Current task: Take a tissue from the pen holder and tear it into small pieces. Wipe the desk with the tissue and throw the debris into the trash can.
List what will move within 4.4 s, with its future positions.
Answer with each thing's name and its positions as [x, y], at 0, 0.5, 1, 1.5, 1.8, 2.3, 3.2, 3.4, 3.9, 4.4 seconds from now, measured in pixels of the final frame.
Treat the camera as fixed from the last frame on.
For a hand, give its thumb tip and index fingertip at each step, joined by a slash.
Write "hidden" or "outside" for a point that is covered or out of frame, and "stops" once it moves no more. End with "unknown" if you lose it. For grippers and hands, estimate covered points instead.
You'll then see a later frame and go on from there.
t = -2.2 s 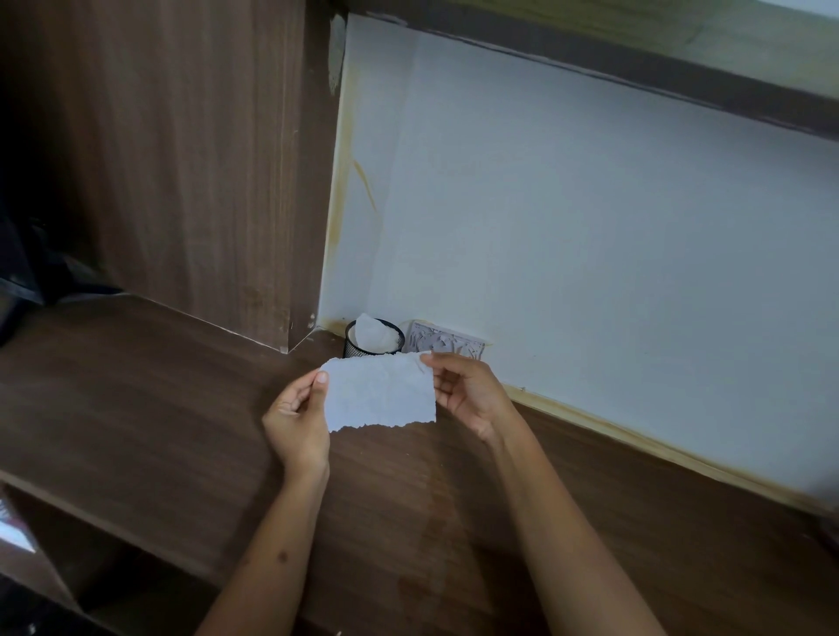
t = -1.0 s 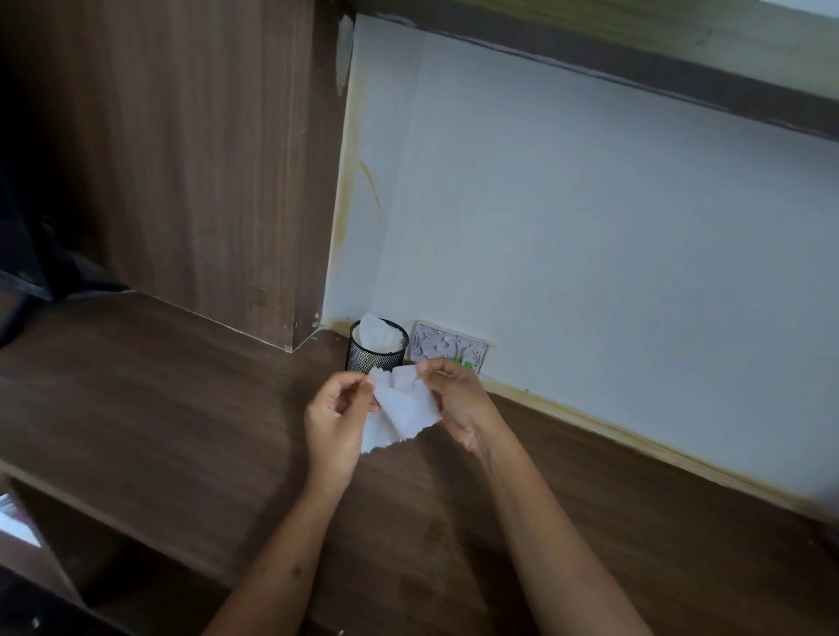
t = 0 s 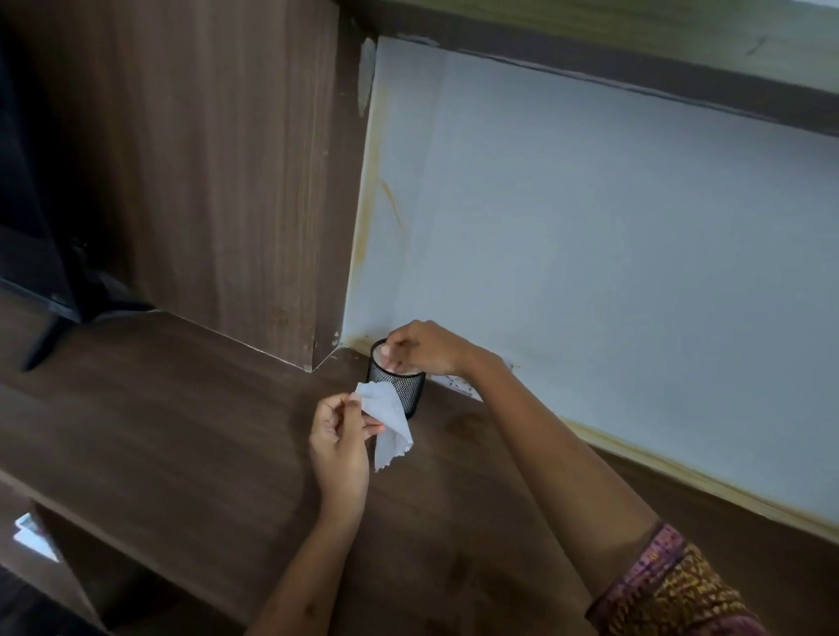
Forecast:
white tissue: [388, 420] [493, 504] [631, 568] outside outside [674, 585] [597, 455] [475, 424] [670, 503] [734, 520]
left hand: [351, 398]/[357, 397] [483, 451]/[485, 460] [629, 588]/[613, 553] [601, 578]/[659, 608] [647, 588]/[653, 584] [640, 590]/[645, 567] [442, 447]/[458, 434] [441, 447]/[456, 433] [444, 451]/[463, 440] [443, 452]/[460, 439]
right hand: [387, 351]/[392, 368] [530, 503]/[515, 477] [673, 576]/[664, 556] [707, 626]/outside [721, 618]/[704, 595] [673, 598]/[673, 568] [571, 449]/[558, 444] [481, 447]/[461, 430] [693, 528]/[658, 500] [709, 527]/[698, 513]

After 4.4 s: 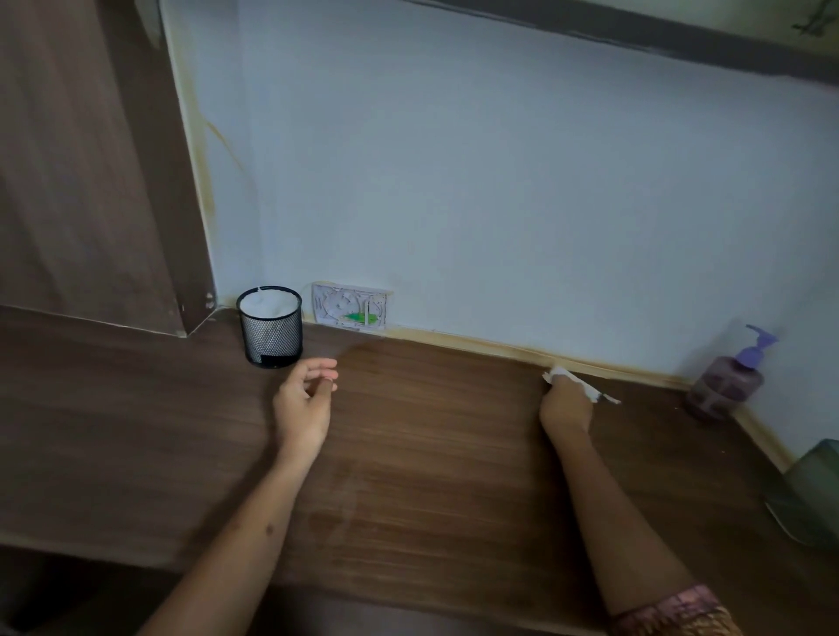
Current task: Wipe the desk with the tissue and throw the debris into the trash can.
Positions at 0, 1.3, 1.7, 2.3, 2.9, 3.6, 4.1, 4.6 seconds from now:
white tissue: [574, 383] [613, 402] [562, 391] [362, 408] [601, 398] [335, 443] [557, 429] hidden
left hand: [325, 381]/[334, 365] [320, 381]/[331, 366] [322, 379]/[333, 365] [322, 380]/[331, 365] [325, 380]/[336, 368] [306, 379]/[314, 364] [299, 379]/[306, 364] [290, 381]/[297, 366]
right hand: [556, 393]/[551, 385] [627, 390]/[621, 387] [527, 377]/[535, 381] [351, 434]/[343, 400] [581, 396]/[608, 395] [331, 493]/[333, 436] [542, 433]/[566, 415] [321, 463]/[323, 420]

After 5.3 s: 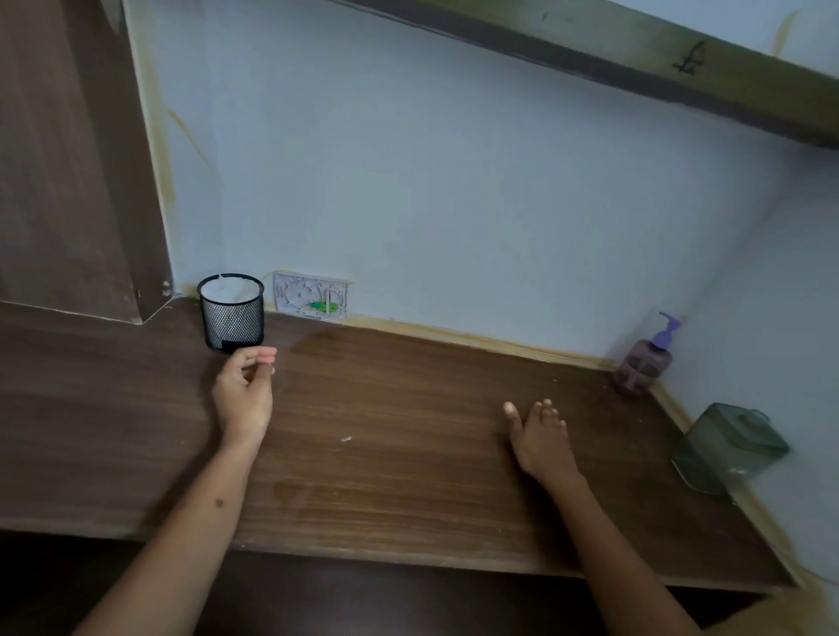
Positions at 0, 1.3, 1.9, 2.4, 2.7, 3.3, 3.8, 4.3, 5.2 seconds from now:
white tissue: hidden [352, 413] [337, 449] [362, 443] [402, 437] [472, 427] [449, 404] [465, 414] [494, 433]
left hand: [264, 367]/[274, 352] [262, 365]/[273, 354] [264, 365]/[276, 353] [264, 365]/[276, 353] [265, 366]/[276, 355] [269, 367]/[280, 356] [269, 368]/[280, 357] [269, 368]/[281, 355] [277, 368]/[291, 358]
right hand: [508, 408]/[539, 404] [344, 443]/[358, 398] [334, 504]/[337, 436] [361, 424]/[383, 384] [322, 451]/[339, 405] [477, 431]/[477, 399] [459, 408]/[446, 390] [442, 440]/[447, 402] [510, 442]/[485, 420]

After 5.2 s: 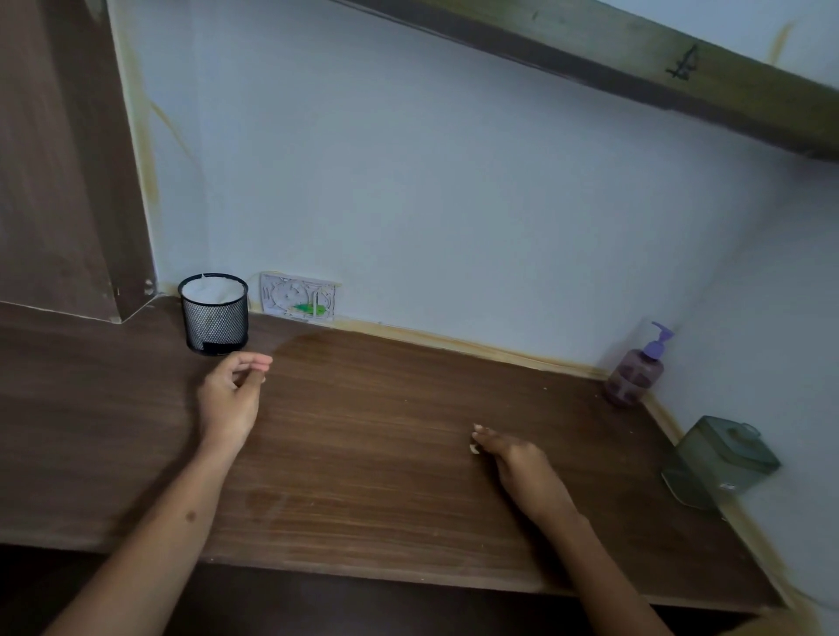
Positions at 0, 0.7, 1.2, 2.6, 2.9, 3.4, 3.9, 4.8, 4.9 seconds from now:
white tissue: [475, 446] [494, 439] [494, 439] [405, 445] [367, 420] [434, 390] [352, 459] [419, 468] [481, 463]
right hand: [496, 452]/[472, 428] [523, 390]/[522, 377] [518, 437]/[523, 407] [422, 449]/[409, 429] [389, 421]/[376, 423] [447, 387]/[448, 393] [357, 465]/[361, 450] [414, 497]/[423, 444] [476, 485]/[484, 443]

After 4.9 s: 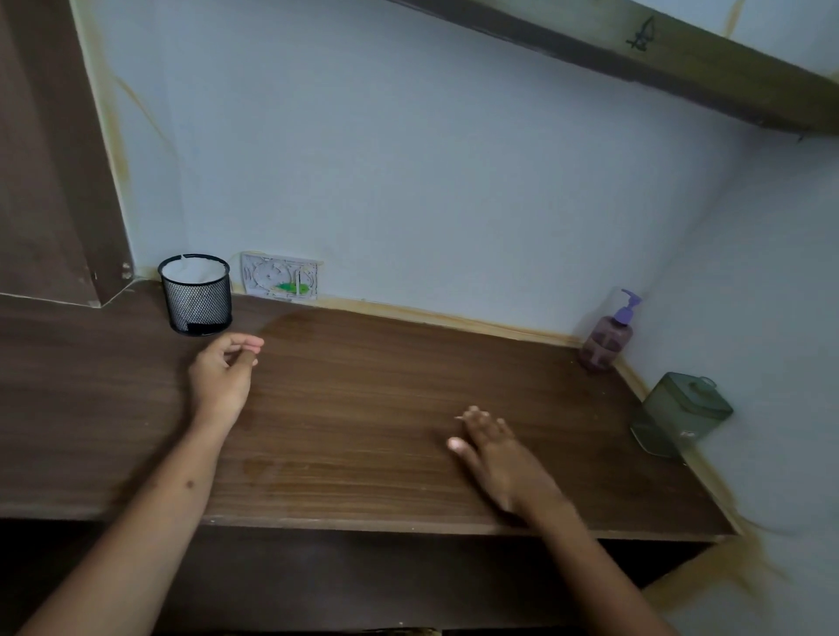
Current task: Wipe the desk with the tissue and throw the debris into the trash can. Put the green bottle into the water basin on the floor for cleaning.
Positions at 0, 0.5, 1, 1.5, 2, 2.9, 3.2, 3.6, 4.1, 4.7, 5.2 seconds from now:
white tissue: [461, 418] [430, 440] [385, 457] [378, 457] [402, 431] outside hidden hidden hidden hidden hidden
green square bottle: [679, 414] [679, 414] [679, 414] [679, 414] [679, 414] [679, 414] [679, 414] [679, 414] [679, 414] [661, 413] [395, 424]
left hand: [246, 352]/[260, 344] [250, 353]/[263, 347] [261, 397]/[282, 390] [222, 444]/[250, 437] [280, 432]/[309, 428] outside outside [77, 536]/[136, 448] [410, 454]/[424, 418] [399, 463]/[413, 431] [169, 504]/[193, 447]
right hand: [458, 441]/[466, 407] [414, 483]/[415, 434] [396, 467]/[385, 440] [391, 457]/[377, 460] [407, 433]/[400, 427] outside outside [369, 504]/[325, 483] [666, 427]/[641, 384] [679, 406]/[673, 378] [408, 428]/[411, 357]

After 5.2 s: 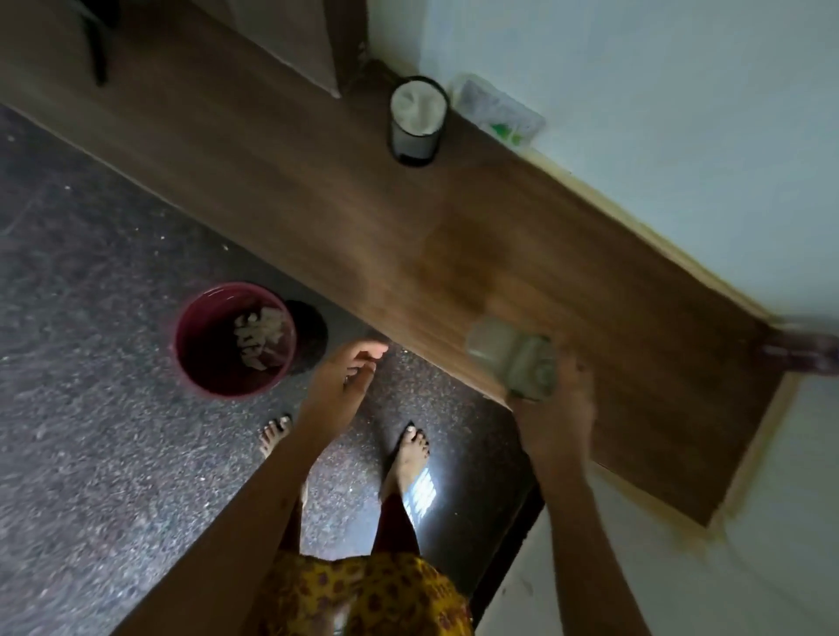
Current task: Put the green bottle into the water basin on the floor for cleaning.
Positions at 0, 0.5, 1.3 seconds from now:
green square bottle: [514, 358] [246, 339] [253, 341]
left hand: [372, 366]/[388, 348] [208, 337]/[222, 330] [234, 335]/[240, 334]
right hand: [512, 397]/[551, 341] [258, 366]/[235, 310] [258, 350]/[247, 313]

